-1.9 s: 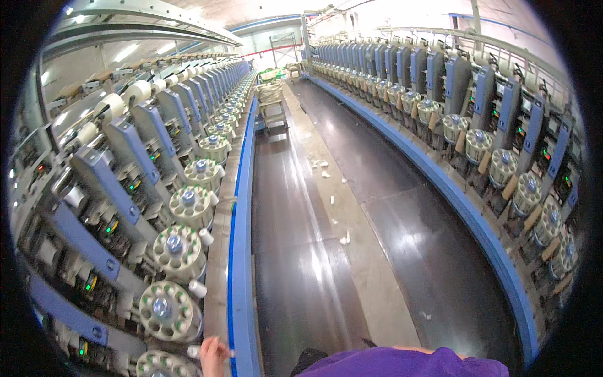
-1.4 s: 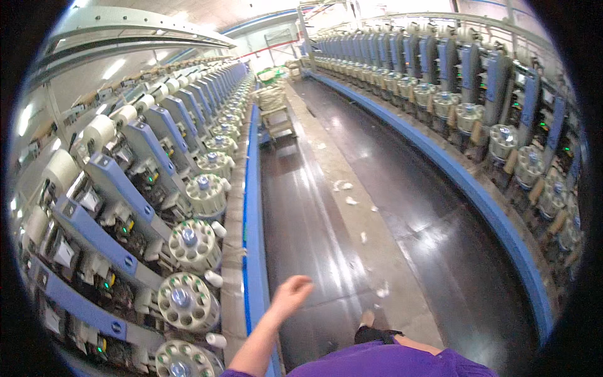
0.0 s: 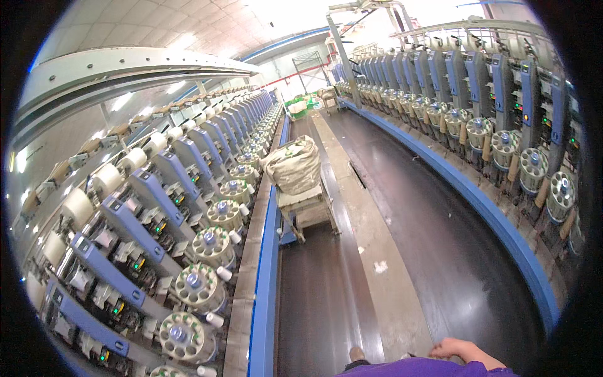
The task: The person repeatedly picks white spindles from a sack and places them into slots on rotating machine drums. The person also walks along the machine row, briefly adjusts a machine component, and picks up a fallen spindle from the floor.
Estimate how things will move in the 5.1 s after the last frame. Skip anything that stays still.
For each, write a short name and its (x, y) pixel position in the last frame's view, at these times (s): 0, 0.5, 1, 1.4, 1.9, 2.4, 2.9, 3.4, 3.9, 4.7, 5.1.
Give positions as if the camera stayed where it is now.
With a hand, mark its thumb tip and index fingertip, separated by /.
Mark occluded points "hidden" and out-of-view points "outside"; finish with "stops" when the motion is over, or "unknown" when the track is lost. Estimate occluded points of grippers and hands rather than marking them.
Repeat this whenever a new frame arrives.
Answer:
small white and pink jar: hidden hidden (340, 164) (345, 139) (317, 128) (311, 117) (299, 116) (298, 108) hidden hidden hidden
left hand: outside (374, 213)/(381, 216) (345, 163)/(340, 161) (346, 138)/(345, 136) (316, 125)/(317, 128) (312, 116)/(311, 117) (300, 115)/(298, 116) (297, 107)/(301, 108) (295, 105)/(297, 109) (289, 115)/(289, 117) (291, 105)/(291, 106)
right hand: (427, 355)/(431, 355) (370, 201)/(368, 205) (342, 159)/(343, 165) (343, 137)/(343, 145) (315, 128)/(317, 133) (312, 119)/(313, 123) (300, 116)/(301, 120) (297, 107)/(297, 106) (298, 106)/(299, 107) (307, 111)/(309, 112) (306, 110)/(307, 110)

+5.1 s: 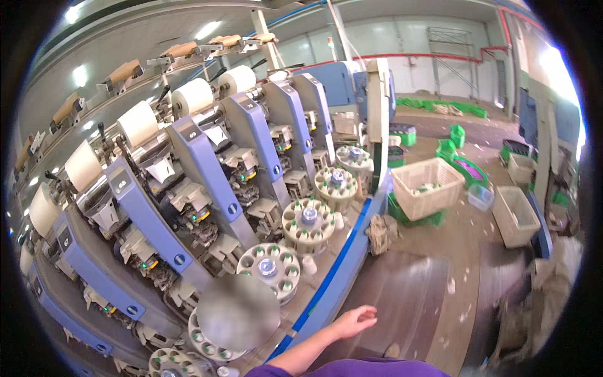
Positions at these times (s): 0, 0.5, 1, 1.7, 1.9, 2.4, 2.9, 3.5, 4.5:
left hand: (374, 322)/(374, 314) (306, 231)/(308, 242) (284, 123)/(279, 119) (229, 73)/(225, 72) (230, 86)/(228, 88) (235, 87)/(234, 82) (249, 102)/(248, 99) (244, 97)/(239, 96) (238, 99)/(239, 98)
right hand: outside (409, 226)/(412, 232) (359, 173)/(359, 175) (334, 167)/(333, 172) (332, 170)/(331, 174) (337, 170)/(336, 174) (337, 166)/(336, 169) (339, 169)/(338, 173) (340, 170)/(338, 174)

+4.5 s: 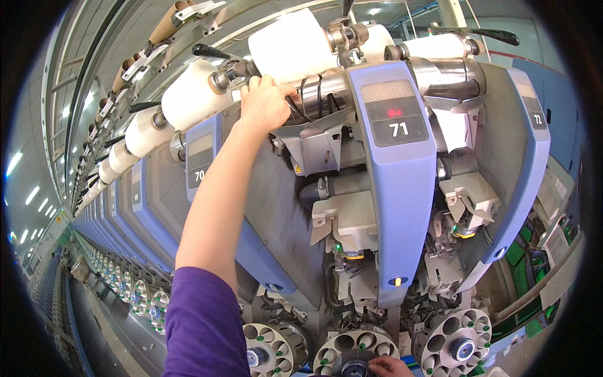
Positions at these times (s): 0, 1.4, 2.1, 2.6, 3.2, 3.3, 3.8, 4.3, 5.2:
left hand: (277, 101)/(292, 94) outside outside (119, 365)/(121, 368) (91, 321)/(93, 323) (93, 317)/(94, 319) (97, 338)/(99, 341) (84, 304)/(86, 307) (84, 308)/(85, 311)
right hand: (374, 368)/(373, 365) (172, 366)/(176, 368) (117, 351)/(121, 353) (107, 314)/(110, 315) (127, 298)/(129, 299) (125, 294)/(127, 295) (94, 291)/(96, 292) (99, 284)/(99, 284) (98, 293)/(99, 293)

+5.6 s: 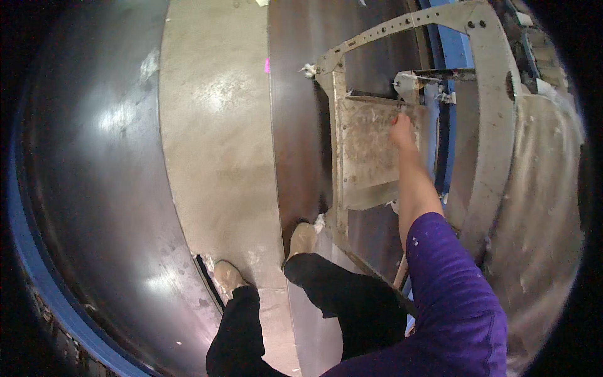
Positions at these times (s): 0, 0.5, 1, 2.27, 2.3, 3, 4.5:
thin metal hook tool: hidden hidden (401, 112) outside outside hidden hidden
left hand: outside outside/(203, 376) outside/(201, 376) (291, 376)/(282, 367) (297, 374)/(290, 365) outside outside
right hand: (394, 126)/(396, 122) (392, 136)/(397, 134) (380, 127)/(393, 123) outside outside outside outside

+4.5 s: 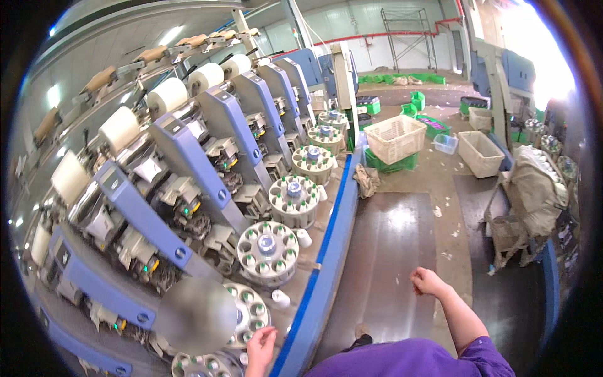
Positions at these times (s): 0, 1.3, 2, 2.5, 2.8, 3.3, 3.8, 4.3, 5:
thin metal hook tool: hidden (265, 79) (243, 77) (272, 63) (281, 70) (275, 75) stops
left hand: (273, 333)/(273, 329) (312, 151)/(310, 153) (316, 143)/(313, 144) (309, 128)/(307, 131) (267, 89)/(266, 89) (246, 84)/(242, 88) (253, 69)/(254, 70) (243, 81)/(239, 79) (239, 75)/(237, 77)
right hand: (413, 280)/(413, 282) (268, 79)/(265, 80) (246, 79)/(245, 81) (277, 62)/(273, 65) (287, 70)/(283, 72) (280, 76)/(277, 77) stops

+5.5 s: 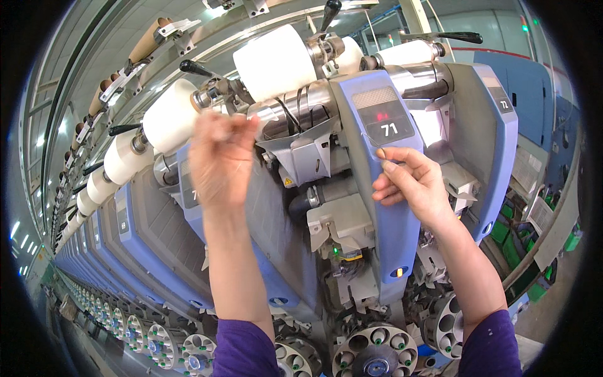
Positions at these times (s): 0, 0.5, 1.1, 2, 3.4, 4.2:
thin metal hook tool: (374, 144) (373, 143) (371, 145) (374, 143) (385, 139) (385, 148)

